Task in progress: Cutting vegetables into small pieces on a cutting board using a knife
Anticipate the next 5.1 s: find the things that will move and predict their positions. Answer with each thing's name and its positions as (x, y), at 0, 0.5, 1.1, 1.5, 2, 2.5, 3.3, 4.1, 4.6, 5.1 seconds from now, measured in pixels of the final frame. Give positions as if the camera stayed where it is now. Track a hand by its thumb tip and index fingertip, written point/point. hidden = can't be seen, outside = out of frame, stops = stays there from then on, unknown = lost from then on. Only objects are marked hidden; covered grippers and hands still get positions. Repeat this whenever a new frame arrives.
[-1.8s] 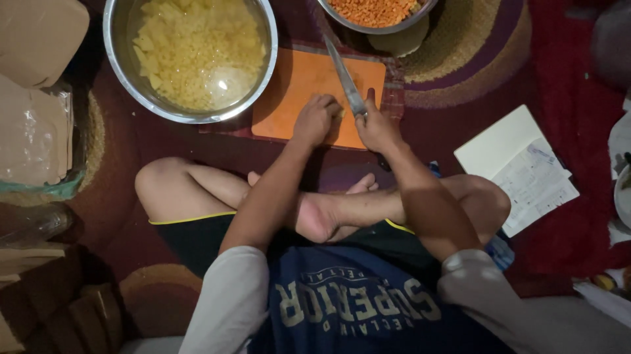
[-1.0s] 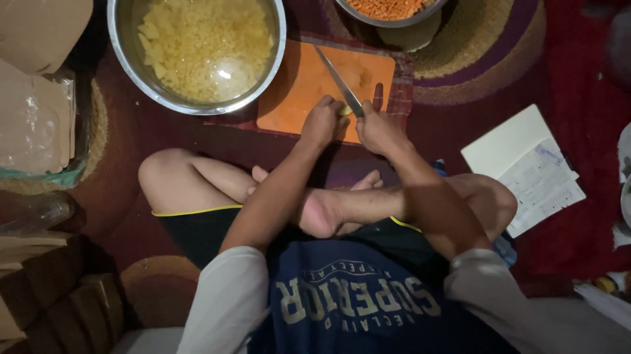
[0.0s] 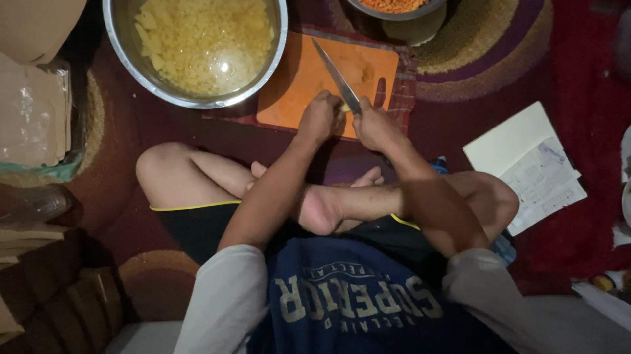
kitchen knife with black handle: (348, 94) (344, 97) (370, 92) (356, 98) (351, 99) (351, 101) (257, 57) (372, 93) (367, 97) (358, 103)
small yellow potato piece: hidden hidden hidden hidden hidden hidden hidden hidden (331, 89) (337, 109)
left hand: (343, 114)/(340, 105) (341, 113)/(339, 108) (346, 111)/(349, 98) (351, 116)/(352, 101) (351, 122)/(350, 104) (350, 115)/(347, 102) (233, 51)/(238, 55) (257, 32)/(251, 26) (334, 91)/(337, 83) (335, 116)/(332, 110)
right hand: (356, 118)/(361, 104) (352, 119)/(357, 111) (372, 108)/(376, 102) (361, 119)/(367, 115) (357, 121)/(363, 118) (358, 120)/(358, 125) (269, 66)/(259, 74) (383, 119)/(376, 104) (373, 116)/(371, 104) (366, 123)/(364, 111)

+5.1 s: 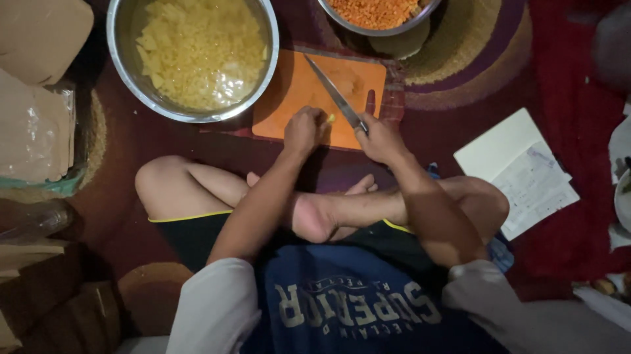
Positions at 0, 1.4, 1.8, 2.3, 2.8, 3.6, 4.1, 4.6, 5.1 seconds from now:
kitchen knife with black handle: (348, 112) (332, 114) (344, 106) (346, 110) (341, 112) (343, 109) (344, 110) (345, 113) (346, 119)
left hand: (326, 125)/(324, 120) (332, 125)/(332, 122) (331, 126)/(330, 117) (342, 123)/(335, 115) (337, 123)/(333, 115) (339, 126)/(334, 112) (340, 118)/(341, 112) (339, 120)/(338, 118) (339, 120)/(339, 117)
right hand: (356, 131)/(355, 120) (344, 139)/(348, 131) (351, 129)/(358, 123) (352, 129)/(359, 124) (351, 133)/(355, 126) (349, 128)/(355, 121) (352, 130)/(359, 125) (350, 136)/(355, 126) (351, 139)/(352, 130)

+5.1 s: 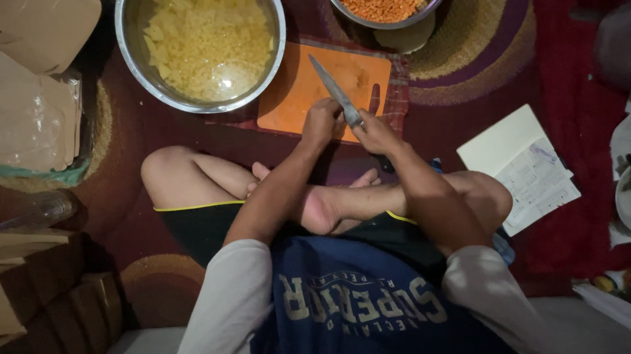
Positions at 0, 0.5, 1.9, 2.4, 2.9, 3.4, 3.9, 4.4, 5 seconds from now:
kitchen knife with black handle: (350, 112) (350, 105) (384, 96) (379, 97) (379, 97) (378, 100) (374, 97) (376, 99) (370, 105)
small yellow potato piece: hidden hidden hidden hidden hidden hidden hidden (263, 49) (338, 107)
left hand: (343, 114)/(342, 111) (344, 108)/(344, 104) (321, 105)/(326, 103) (336, 115)/(338, 108) (331, 111)/(326, 105) (261, 43)/(264, 42) (268, 46)/(268, 44) (268, 45)/(264, 48) (330, 102)/(322, 103)
right hand: (354, 132)/(355, 123) (353, 126)/(356, 119) (389, 116)/(389, 107) (381, 117)/(384, 111) (384, 118)/(389, 112) (383, 114)/(380, 110) (376, 117)/(383, 113) (376, 118)/(381, 114) (374, 122)/(378, 116)

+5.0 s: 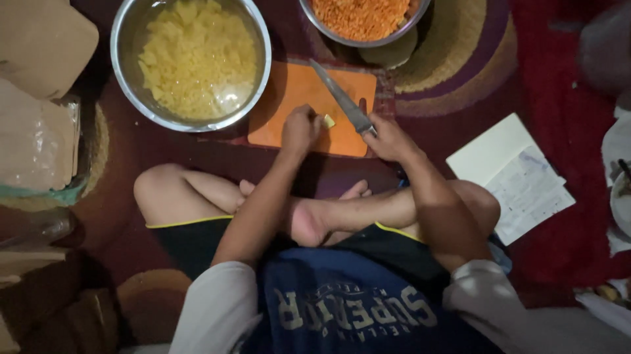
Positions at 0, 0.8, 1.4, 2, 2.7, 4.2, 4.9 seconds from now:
kitchen knife with black handle: (358, 118) (338, 121) (332, 118) (330, 116) (350, 106) (330, 112) (336, 111)
left hand: (320, 117)/(313, 117) (329, 122)/(335, 123) (327, 126)/(332, 128) (324, 124)/(328, 127) (328, 126)/(328, 119) stops
right hand: (363, 135)/(367, 128) (348, 145)/(353, 134) (341, 142)/(346, 133) (337, 136)/(343, 127) (350, 124)/(358, 103) (342, 136)/(347, 129) (344, 132)/(350, 124)

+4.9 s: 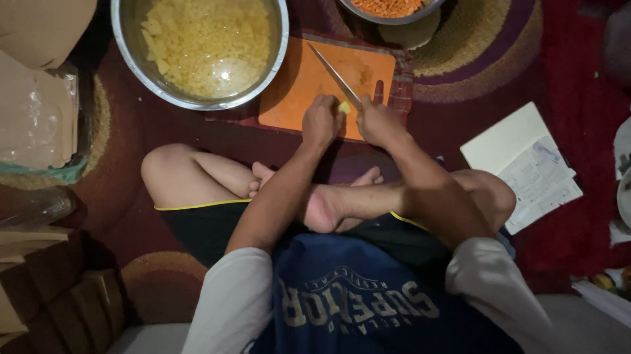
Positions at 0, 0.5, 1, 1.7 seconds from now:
right hand: (359, 118)/(364, 109) (360, 126)/(361, 118) (356, 126)/(365, 116) (357, 130)/(363, 122)

